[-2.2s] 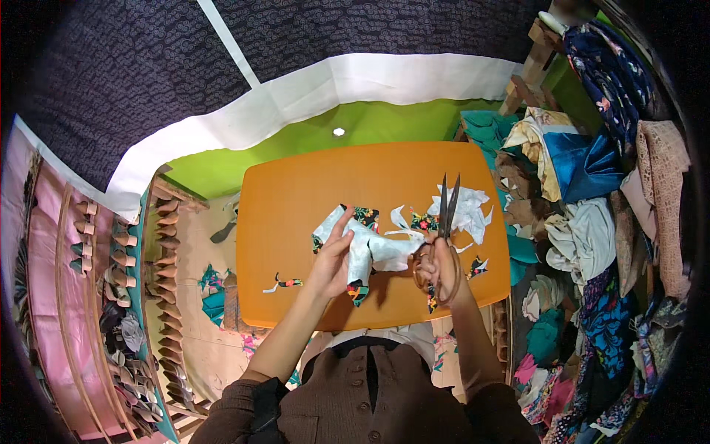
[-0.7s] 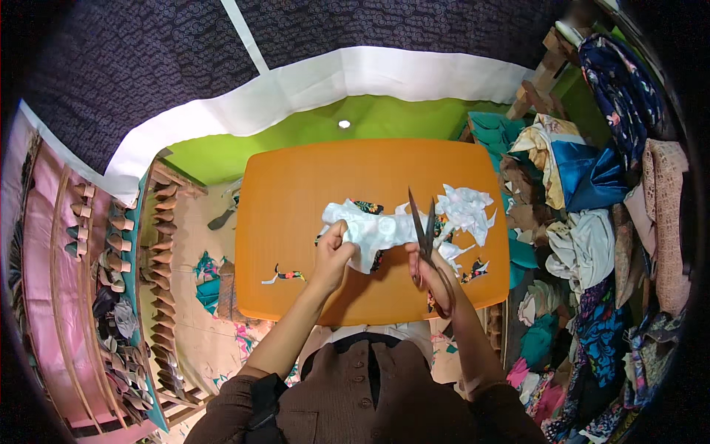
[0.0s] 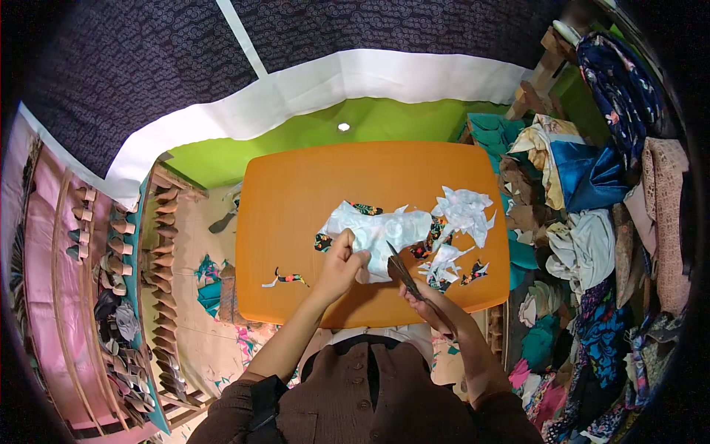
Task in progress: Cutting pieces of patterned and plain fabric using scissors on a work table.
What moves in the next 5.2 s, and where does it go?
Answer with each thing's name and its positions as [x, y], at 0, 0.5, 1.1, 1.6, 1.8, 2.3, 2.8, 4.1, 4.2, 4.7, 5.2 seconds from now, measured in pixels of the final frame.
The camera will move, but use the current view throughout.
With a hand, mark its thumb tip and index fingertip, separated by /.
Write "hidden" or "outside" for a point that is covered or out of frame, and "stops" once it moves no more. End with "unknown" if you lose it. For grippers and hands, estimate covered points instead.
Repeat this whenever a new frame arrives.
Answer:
large metal scissors: [413, 289] [405, 287] [405, 287] [399, 284] [398, 285] [399, 283] [400, 282] [407, 284] [403, 288] stops
pale blue curved fabric piece: [375, 251] [371, 258] [374, 265] [375, 266] [373, 268] [375, 269] [376, 273] [366, 282] [364, 282] [365, 280] [360, 277]
pale-backed floral fabric remnant: [408, 225] [384, 220] [395, 233] [399, 238] [402, 243] [405, 250] [407, 258] [406, 271] [402, 266] [405, 266] [382, 261]
left hand: [366, 252]/[351, 251] [370, 258]/[351, 258] [387, 268]/[367, 251] [388, 274]/[375, 249] [388, 277]/[377, 242] [392, 283]/[384, 247] [391, 288]/[387, 259] [379, 271]/[381, 269] [378, 268]/[378, 272] stops
right hand: [415, 302]/[403, 297] [422, 302]/[399, 300] [420, 299]/[397, 304] [424, 298]/[386, 300] [422, 298]/[387, 301] [428, 293]/[386, 297] [428, 286]/[389, 297] [426, 288]/[402, 303] [421, 290]/[397, 303] [426, 288]/[395, 301] [423, 293]/[400, 306]

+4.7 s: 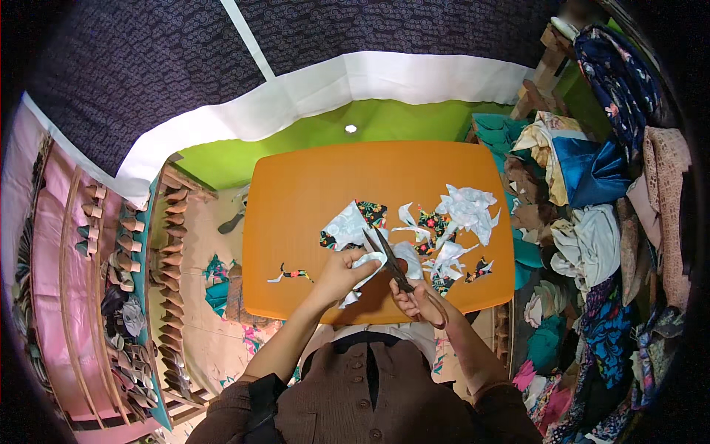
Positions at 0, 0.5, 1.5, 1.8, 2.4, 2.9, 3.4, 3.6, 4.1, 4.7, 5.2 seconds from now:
large metal scissors: [402, 280] [403, 283] [409, 260] [424, 229] [482, 169] [496, 198] [502, 199] [507, 201] [516, 216] [507, 213] [532, 212]
pale blue curved fabric piece: [366, 273] [361, 271] [353, 268] [389, 255] [449, 217] [448, 219] [462, 211] [461, 197] [467, 152] [453, 155] [474, 150]
pale-backed floral fabric remnant: [406, 260] [383, 255] [394, 282] stops
left hand: [378, 262]/[379, 266] [374, 264]/[378, 265] [357, 240]/[365, 244] [387, 232]/[396, 228] [447, 244]/[442, 244] [441, 216]/[441, 202] [475, 234]/[460, 212] [483, 218]/[460, 194] [506, 182]/[478, 178] [496, 179]/[465, 172] [509, 173]/[471, 152]
right hand: [426, 281]/[396, 295] [423, 286]/[402, 300] [411, 269]/[400, 277] [398, 254]/[409, 238] [460, 192]/[466, 176] [477, 207]/[481, 205] [483, 218]/[487, 208] [499, 214]/[488, 203] [536, 244]/[490, 212] [521, 216]/[488, 217] [567, 232]/[510, 225]

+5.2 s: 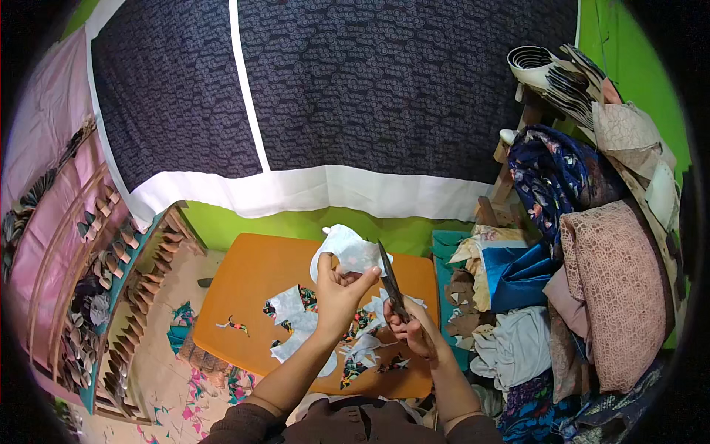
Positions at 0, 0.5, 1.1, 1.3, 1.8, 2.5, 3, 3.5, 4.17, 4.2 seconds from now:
pale blue curved fabric piece: [349, 250] [357, 248] [367, 254] [370, 256] [375, 261] [379, 263] [378, 267] [382, 269] stops
left hand: [375, 269]/[351, 251] [380, 268]/[356, 251] [391, 277]/[371, 258] [392, 278]/[371, 251] [392, 289]/[375, 265] [388, 279]/[375, 271] [389, 278]/[374, 270] [393, 285]/[380, 274] [392, 293]/[378, 276] [392, 293]/[378, 275]
right hand: [417, 317]/[388, 313] [411, 306]/[392, 312] [407, 301]/[397, 313] [416, 302]/[399, 314] [406, 313]/[395, 317] [403, 317]/[391, 321] [417, 326]/[392, 327] [418, 328]/[392, 318] [420, 323]/[399, 315] [422, 324]/[399, 315]

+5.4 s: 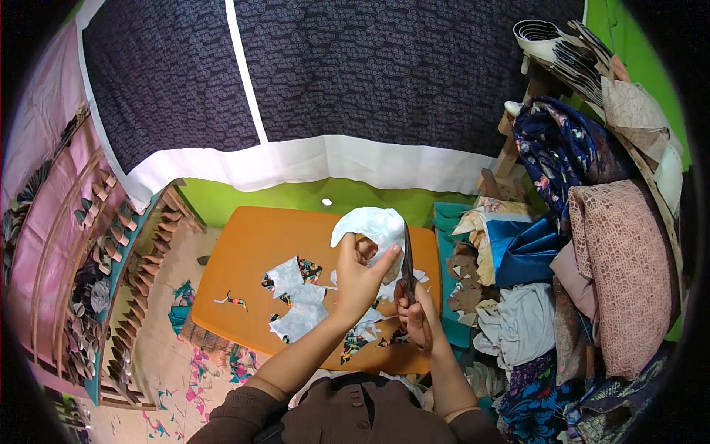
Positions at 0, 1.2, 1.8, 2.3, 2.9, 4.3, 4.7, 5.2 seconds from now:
large metal scissors: [408, 282] [413, 281] [416, 279] [415, 280] [409, 281] [407, 281] [400, 279] [379, 274]
pale blue curved fabric piece: [379, 228] [381, 232] [385, 235] [383, 232] [377, 235] [376, 240] [369, 240] [353, 243]
left hand: [397, 247]/[372, 243] [398, 256]/[377, 244] [398, 260]/[373, 250] [401, 252]/[381, 243] [399, 253]/[379, 233] [397, 264]/[374, 233] [385, 265]/[364, 233] [368, 269]/[344, 238]
right hand: [414, 303]/[397, 294] [423, 295]/[404, 294] [428, 298]/[407, 293] [420, 293]/[407, 297] [407, 290]/[400, 294] [419, 298]/[398, 292] [410, 295]/[392, 291] [393, 289]/[376, 292]

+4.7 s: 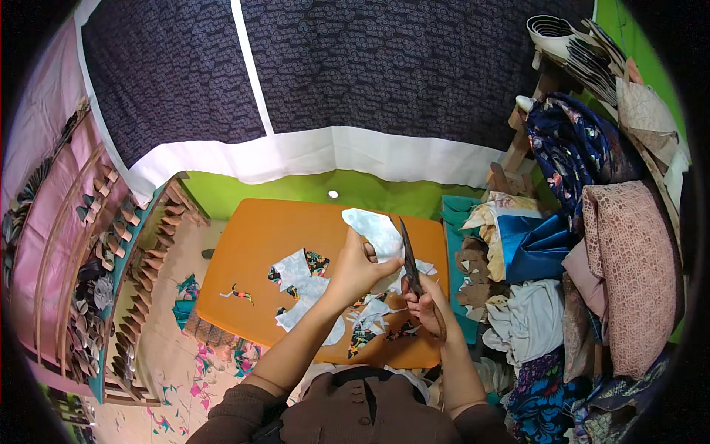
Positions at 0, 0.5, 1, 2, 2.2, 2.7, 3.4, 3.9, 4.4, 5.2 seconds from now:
large metal scissors: [413, 275] [392, 270] [398, 270] [342, 297] [335, 298] [330, 292] [326, 286] [323, 288] [339, 287] [313, 294]
pale blue curved fabric piece: [380, 235] [364, 238] [362, 257] [309, 265] [310, 264] [310, 258] [307, 251] [308, 257] [310, 274] [295, 263]
left hand: [397, 261]/[375, 228] [380, 265]/[354, 232] [369, 287]/[357, 228] [317, 273]/[314, 278] [320, 273]/[311, 278] [322, 269]/[302, 280] [319, 262]/[299, 271] [318, 269]/[299, 276] [314, 297]/[313, 269] [298, 271]/[296, 277]
right hand: [425, 293]/[403, 287] [407, 286]/[387, 289] [389, 272]/[384, 277] [330, 312]/[333, 294] [320, 318]/[328, 301] [337, 292]/[327, 300] [322, 297]/[324, 300] [313, 302]/[318, 301] [322, 293]/[325, 293] [307, 306]/[310, 303]

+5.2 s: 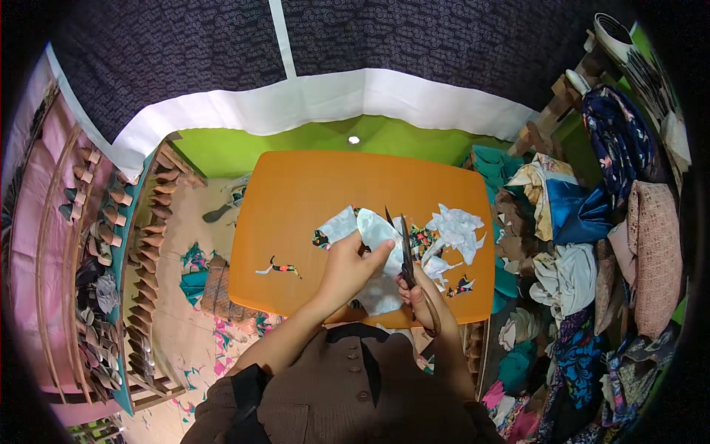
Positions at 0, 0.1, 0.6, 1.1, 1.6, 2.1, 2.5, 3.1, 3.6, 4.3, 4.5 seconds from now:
large metal scissors: [408, 269] [405, 269] [412, 270] [413, 277] [414, 276] [413, 278] [411, 279] [409, 275] [406, 275] [404, 280] [403, 282]
pale blue curved fabric piece: [379, 233] [376, 233] [379, 232] [383, 237] [381, 237] [379, 242] [379, 241] [378, 240] [378, 241] [377, 248] [378, 251]
left hand: [389, 244]/[378, 250] [387, 243]/[374, 250] [390, 242]/[378, 248] [393, 248]/[374, 259] [396, 245]/[386, 248] [395, 253]/[381, 255] [394, 251]/[385, 256] [392, 249]/[383, 256] [391, 250]/[382, 257] [391, 258]/[378, 269] [390, 260]/[379, 270]
right hand: [413, 286]/[397, 277] [409, 289]/[397, 281] [409, 291]/[407, 289] [421, 303]/[409, 290] [421, 298]/[408, 295] [410, 303]/[409, 291] [414, 299]/[407, 294] [413, 281]/[405, 288] [411, 298]/[404, 293] [408, 299]/[402, 296] [403, 299]/[397, 294]

